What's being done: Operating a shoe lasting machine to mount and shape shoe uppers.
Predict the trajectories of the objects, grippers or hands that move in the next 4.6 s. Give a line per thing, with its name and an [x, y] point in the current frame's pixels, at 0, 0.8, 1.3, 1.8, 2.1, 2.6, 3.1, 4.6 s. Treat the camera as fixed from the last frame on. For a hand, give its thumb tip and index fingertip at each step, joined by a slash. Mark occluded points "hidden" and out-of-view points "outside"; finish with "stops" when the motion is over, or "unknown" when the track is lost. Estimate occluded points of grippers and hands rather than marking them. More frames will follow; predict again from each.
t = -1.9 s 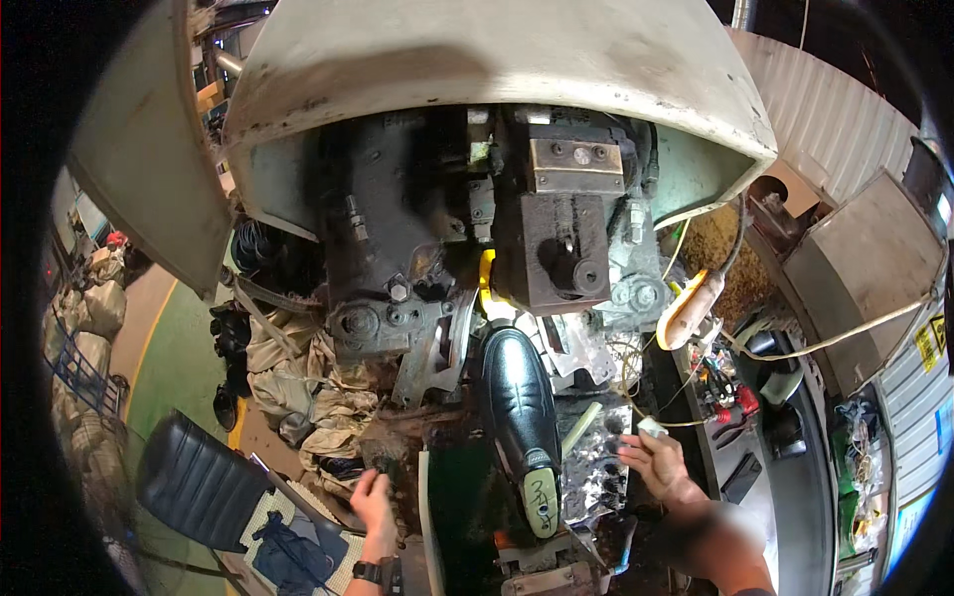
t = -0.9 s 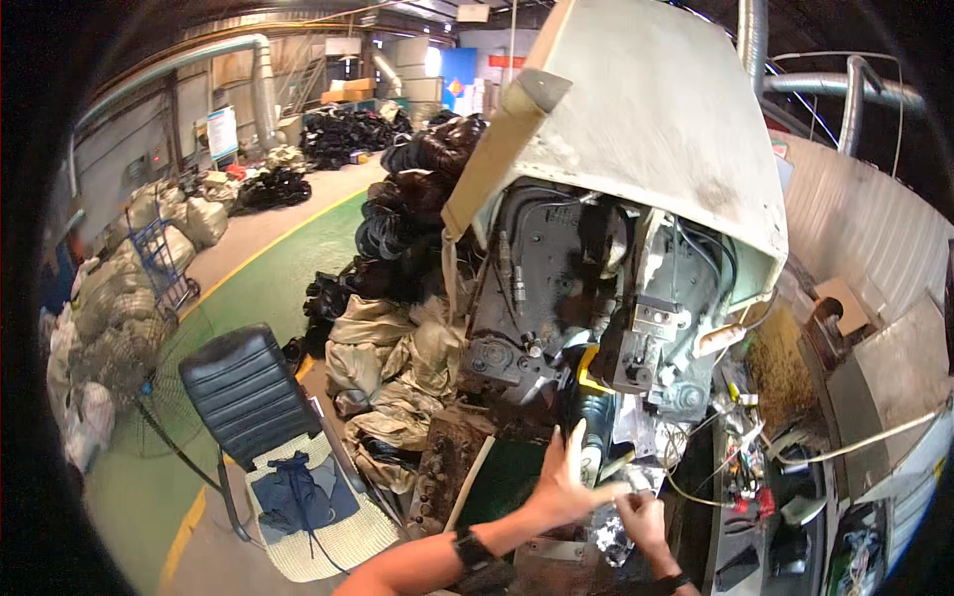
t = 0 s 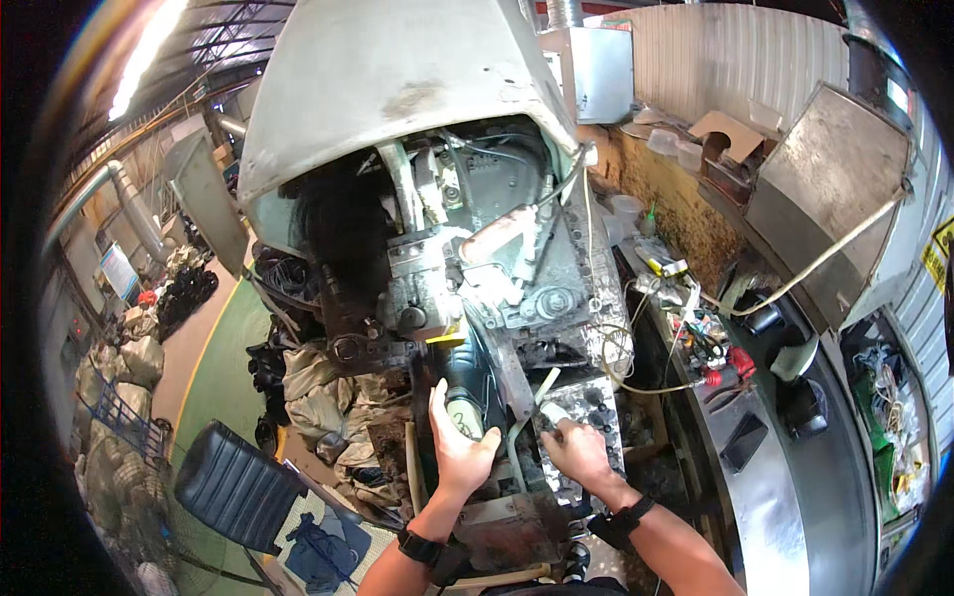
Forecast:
black leather shoe on a green last: [465, 380] [465, 389] [472, 394] [467, 401] [465, 389] [433, 440] [600, 530] hidden
black leather shoe upper: [802, 407] [802, 407] [802, 407] [802, 407] [802, 407] [802, 407] [802, 407] [830, 501]
left hand: [494, 431]/[444, 385] [447, 406]/[426, 376] [445, 389]/[473, 382] [439, 380]/[467, 374] [417, 391]/[416, 372] [426, 393]/[424, 369] [590, 512]/[593, 444] [743, 460]/[740, 455]
right hand: [545, 436]/[558, 437] [547, 429]/[558, 434] [554, 435]/[564, 442] [524, 426]/[542, 411] [455, 446]/[508, 386] [495, 518]/[516, 446] outside/[680, 553] [838, 520]/[837, 521]

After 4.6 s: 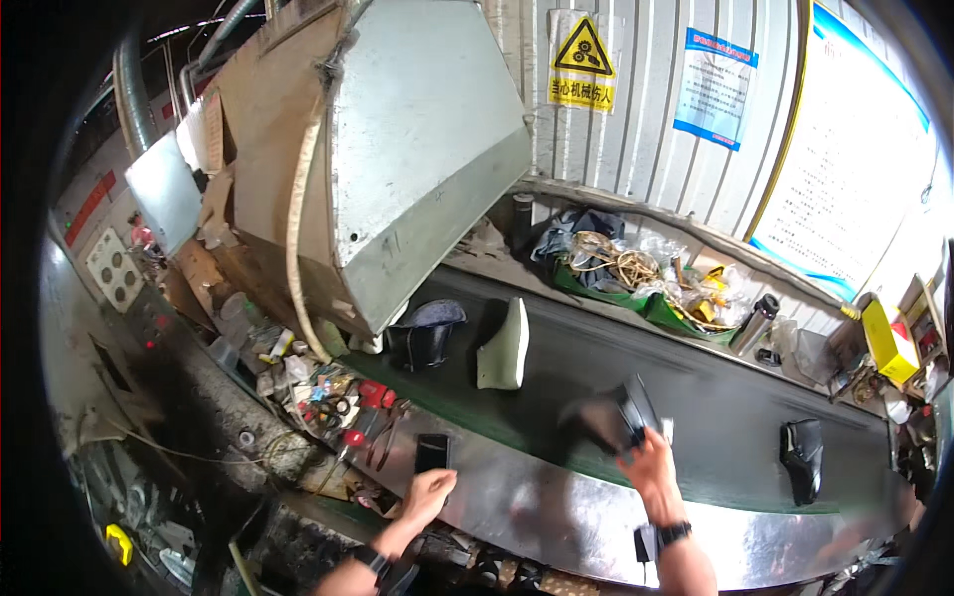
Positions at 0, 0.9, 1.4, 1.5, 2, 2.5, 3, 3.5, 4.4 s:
black leather shoe upper: [616, 417] [638, 533] [638, 565] [585, 552] [575, 524] [564, 539] [524, 566] outside [198, 589]
pale green shoe last: [504, 349] [546, 442] [564, 516] [558, 479] [574, 567] [573, 585] outside outside outside
left hand: [455, 480]/[454, 473] [514, 492]/[538, 469] [568, 498]/[578, 510] [561, 475]/[566, 488] [557, 456]/[548, 461] [561, 496]/[530, 475] [504, 502]/[494, 498] [218, 570]/[238, 570] outside/[211, 595]
right hand: [643, 432]/[648, 424] [674, 584]/[658, 570] [665, 587]/[672, 568] outside [540, 590]/[617, 555] outside/[586, 563] [570, 590]/[574, 552] outside [222, 579]/[226, 579]

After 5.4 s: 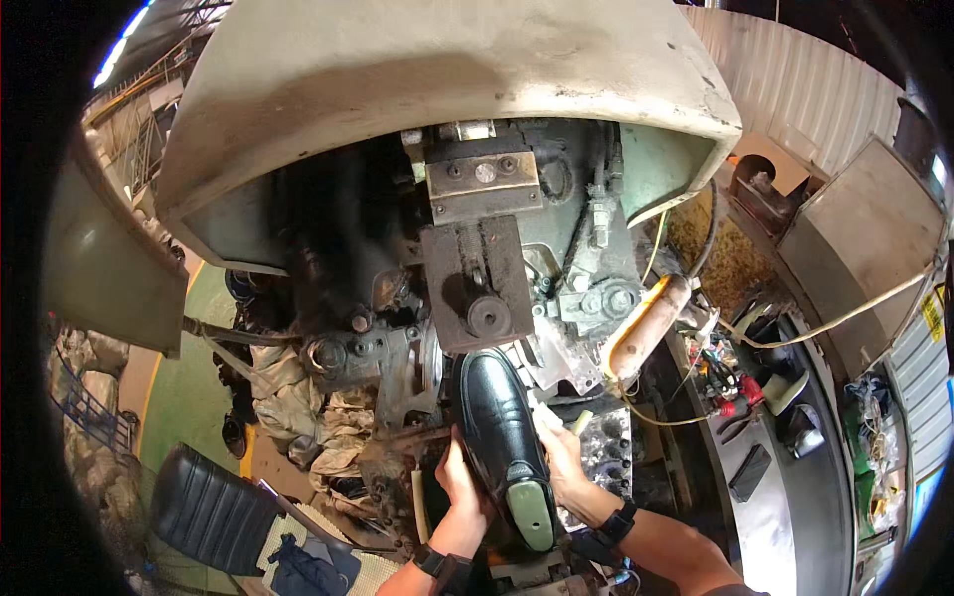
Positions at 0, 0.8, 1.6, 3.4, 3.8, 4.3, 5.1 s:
black leather shoe upper: [498, 425] [495, 412] [495, 412] [497, 431] [502, 425] [500, 438] [502, 446]
pale green shoe last: [529, 513] [530, 506] [530, 506] [501, 488] [501, 481] [514, 498] [526, 482]
left hand: [453, 428]/[474, 428] [369, 515]/[378, 519] [363, 501]/[351, 487] [524, 477]/[467, 442] [521, 464]/[481, 427] [482, 490]/[469, 458] [445, 495]/[438, 476]
right hand: [536, 421]/[526, 414] [642, 509]/[650, 505] [645, 475]/[643, 475] [581, 477]/[583, 474] [581, 475]/[580, 470] [592, 470]/[593, 473] [506, 509]/[553, 456]

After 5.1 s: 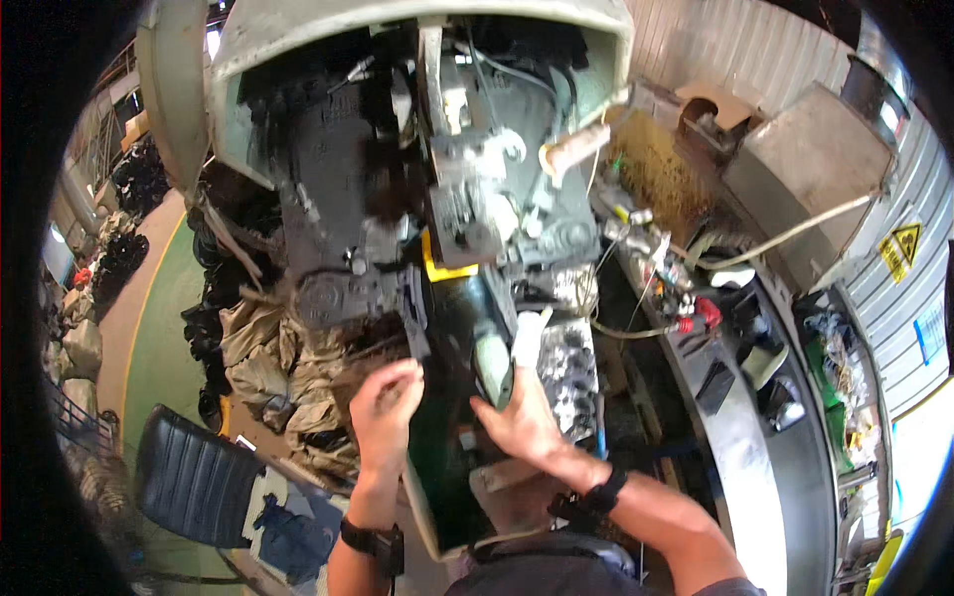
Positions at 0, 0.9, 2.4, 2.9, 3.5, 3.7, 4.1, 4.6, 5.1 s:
black leather shoe upper: [468, 320] [648, 474] [848, 544] [848, 544] [848, 544] [848, 544] [848, 544] hidden hidden
pale green shoe last: [493, 368] [665, 562] hidden hidden hidden hidden hidden hidden hidden
black leather shoe upper: [780, 402] [780, 402] [783, 493] [767, 522] [782, 522] [755, 501] [735, 493] [726, 505] [733, 491]
pale green shoe last: [763, 362] [763, 362] [763, 362] [811, 406] [798, 461] [807, 441] [762, 506] [740, 531] [754, 524]
left hand: [417, 385]/[409, 366] [622, 437]/[608, 393] [752, 420]/[752, 385] [742, 415]/[769, 399] [753, 514]/[753, 511] [765, 456]/[757, 466] [750, 445]/[740, 444] [747, 483]/[734, 457] [749, 450]/[736, 448]
right hand: [476, 400]/[517, 342] [620, 578]/[674, 499] [775, 529]/[769, 529] [739, 567]/[735, 564] [769, 564]/[764, 560] [731, 553]/[750, 545] [710, 523]/[750, 527] [689, 549]/[728, 532] [726, 543]/[749, 519]

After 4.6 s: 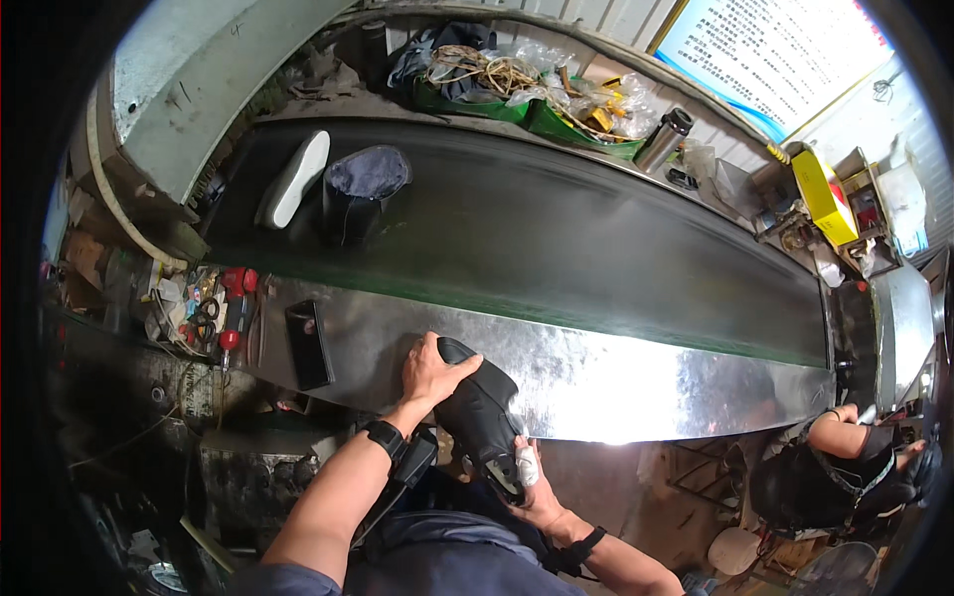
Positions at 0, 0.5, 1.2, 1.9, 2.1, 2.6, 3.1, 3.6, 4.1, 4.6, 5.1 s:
black leather shoe upper: [480, 413] [445, 427] outside outside outside outside stops
pale green shoe last: [502, 475] [489, 492] outside outside outside outside outside stops
left hand: [479, 359]/[438, 341] [419, 352]/[407, 360] [179, 587]/[185, 570] outside outside/[202, 593] outside/[217, 595] outside/[209, 592] outside outside outside outside
right hand: [493, 493]/[515, 439] [498, 503]/[514, 422] [252, 567]/[259, 565] [194, 575]/[198, 578] [198, 565]/[199, 564] [197, 557]/[199, 555] [192, 559]/[198, 562] [216, 487]/[224, 481] [290, 459]/[294, 450] [294, 442]/[301, 422] [284, 479]/[288, 442]

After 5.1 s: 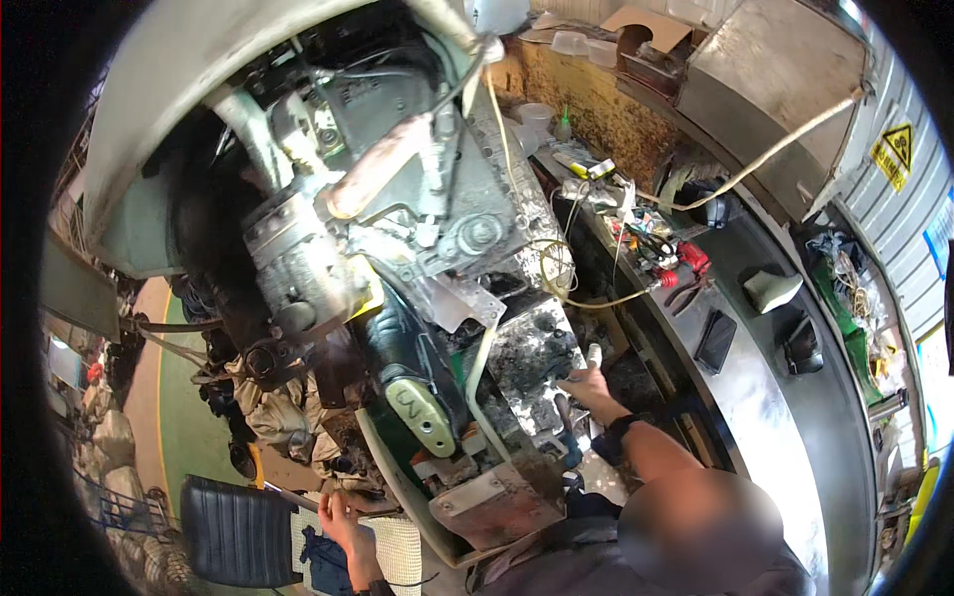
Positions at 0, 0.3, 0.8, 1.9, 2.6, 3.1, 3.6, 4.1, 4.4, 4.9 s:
black leather shoe upper: [400, 350] [400, 350] [400, 350] [400, 350] [412, 354] [387, 340] [472, 473] [740, 469] [837, 509] [860, 521]
pale green shoe last: [420, 416] [420, 416] [420, 416] [420, 416] [417, 420] [415, 396] [561, 571] [776, 470] hidden hidden
black leather shoe upper: [801, 346] [801, 346] [801, 346] [801, 346] [801, 346] [801, 346] [801, 346] [801, 346] [801, 346] [871, 385]
left hand: [334, 494]/[327, 491] [343, 468]/[332, 456] [454, 398]/[363, 367] [419, 403]/[373, 371] [381, 371]/[411, 351] [352, 381]/[349, 368] [434, 456]/[429, 390] [691, 418]/[691, 417] [667, 455]/[673, 441] [663, 431]/[668, 424]
right hand: [557, 384]/[582, 368] [563, 376]/[592, 355] [515, 382]/[522, 379] [522, 380]/[529, 384] [508, 385]/[525, 372] [413, 426]/[436, 358] [550, 557]/[579, 480] [771, 495]/[778, 474] [839, 521]/[834, 519] [802, 397]/[798, 427]

